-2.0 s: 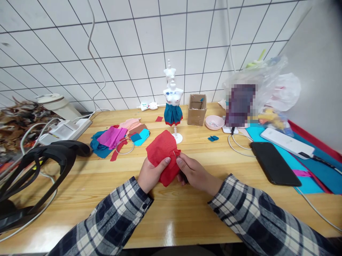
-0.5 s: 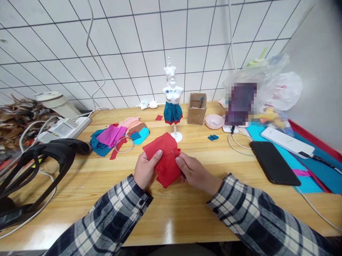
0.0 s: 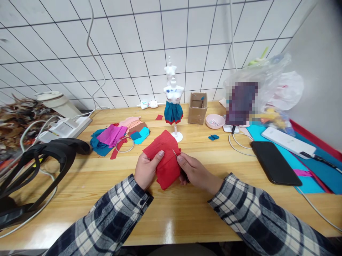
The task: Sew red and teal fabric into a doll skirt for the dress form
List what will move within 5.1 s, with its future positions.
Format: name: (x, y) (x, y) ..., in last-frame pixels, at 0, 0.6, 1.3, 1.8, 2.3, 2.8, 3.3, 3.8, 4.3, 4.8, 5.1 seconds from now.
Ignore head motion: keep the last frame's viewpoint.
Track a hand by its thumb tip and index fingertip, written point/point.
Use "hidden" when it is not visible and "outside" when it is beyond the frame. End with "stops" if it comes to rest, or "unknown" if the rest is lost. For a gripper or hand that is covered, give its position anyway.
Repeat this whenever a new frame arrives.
left hand: (164, 152)/(165, 148) (164, 151)/(164, 147) (166, 152)/(160, 137) (168, 153)/(160, 137) (168, 154)/(161, 139) (168, 153)/(160, 139) (168, 153)/(160, 139) (164, 149)/(168, 149) stops

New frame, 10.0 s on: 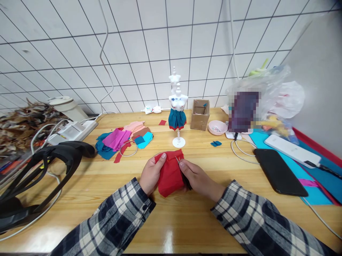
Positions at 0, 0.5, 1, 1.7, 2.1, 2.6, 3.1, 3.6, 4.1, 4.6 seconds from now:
left hand: (168, 154)/(173, 156) (174, 161)/(172, 163) (174, 162)/(173, 164) (175, 160)/(175, 162) (175, 160)/(176, 162) (175, 160)/(175, 162) (176, 162)/(176, 165) stops

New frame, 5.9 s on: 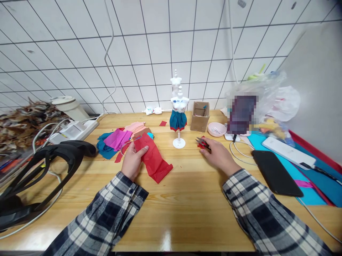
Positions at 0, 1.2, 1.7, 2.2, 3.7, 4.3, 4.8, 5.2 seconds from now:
large red fabric piece: (153, 158) (163, 165) (184, 164) (186, 161) stops
black thread snips: (204, 144) (208, 148) (208, 148) (207, 148) (182, 156) stops
teal fabric strip: (141, 141) (141, 141) (141, 141) (141, 141) (140, 141) (165, 154) (176, 164) (178, 164)
left hand: (151, 146)/(146, 141) (158, 156)/(159, 152) (161, 161)/(160, 148) (182, 194)/(186, 167) (142, 142)/(140, 138) (160, 151)/(160, 151) (175, 160)/(171, 162) (175, 161)/(172, 160)
right hand: (202, 150)/(200, 142) (179, 181)/(182, 178) (197, 162)/(196, 156) (212, 150)/(211, 148) (190, 156)/(186, 151) (185, 159)/(180, 151) (181, 164)/(178, 164) (179, 164)/(180, 166)

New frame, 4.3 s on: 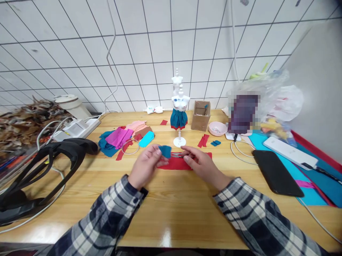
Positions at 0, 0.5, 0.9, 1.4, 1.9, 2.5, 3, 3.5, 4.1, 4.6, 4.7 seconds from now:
teal fabric strip: (165, 151) (176, 161) (178, 161) (178, 163) (178, 157) (177, 157) (176, 154) (177, 155) (174, 160) stops
left hand: (161, 148)/(161, 149) (175, 158)/(172, 160) (175, 159)/(172, 157) (178, 163)/(177, 164) (172, 158)/(167, 155) (170, 155)/(170, 157) (162, 151)/(160, 150) (164, 152)/(158, 149) (181, 168)/(178, 170) (181, 168)/(176, 172) (180, 167)/(176, 173)
right hand: (185, 157)/(180, 149) (181, 162)/(179, 162) (180, 162)/(181, 164) (180, 163)/(183, 167) (182, 162)/(186, 164) (186, 160)/(190, 164) (190, 155)/(189, 149) (190, 152)/(191, 147) (181, 166)/(179, 157) (181, 170)/(175, 158) (181, 169)/(176, 158)

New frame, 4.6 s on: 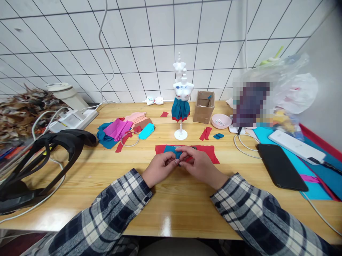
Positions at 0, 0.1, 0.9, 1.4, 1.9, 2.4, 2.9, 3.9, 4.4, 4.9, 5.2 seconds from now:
teal fabric strip: (172, 151) (173, 151) (173, 151) (173, 151) (183, 163) (185, 161) (186, 163) (188, 165) stops
left hand: (181, 161)/(176, 165) (180, 160)/(176, 166) (181, 161)/(181, 165) (177, 159)/(179, 165) (153, 154)/(153, 159) (156, 162)/(149, 166) (157, 165)/(150, 167) (161, 161)/(154, 158) (177, 166)/(179, 150) stops
right hand: (181, 163)/(175, 151) (182, 162)/(176, 151) (182, 163)/(179, 158) (181, 162)/(180, 158) (213, 146)/(216, 149) (227, 161)/(228, 162) (221, 165)/(224, 165) (224, 165)/(227, 167) (217, 153)/(225, 158) (189, 160)/(200, 162) (204, 162)/(214, 163)

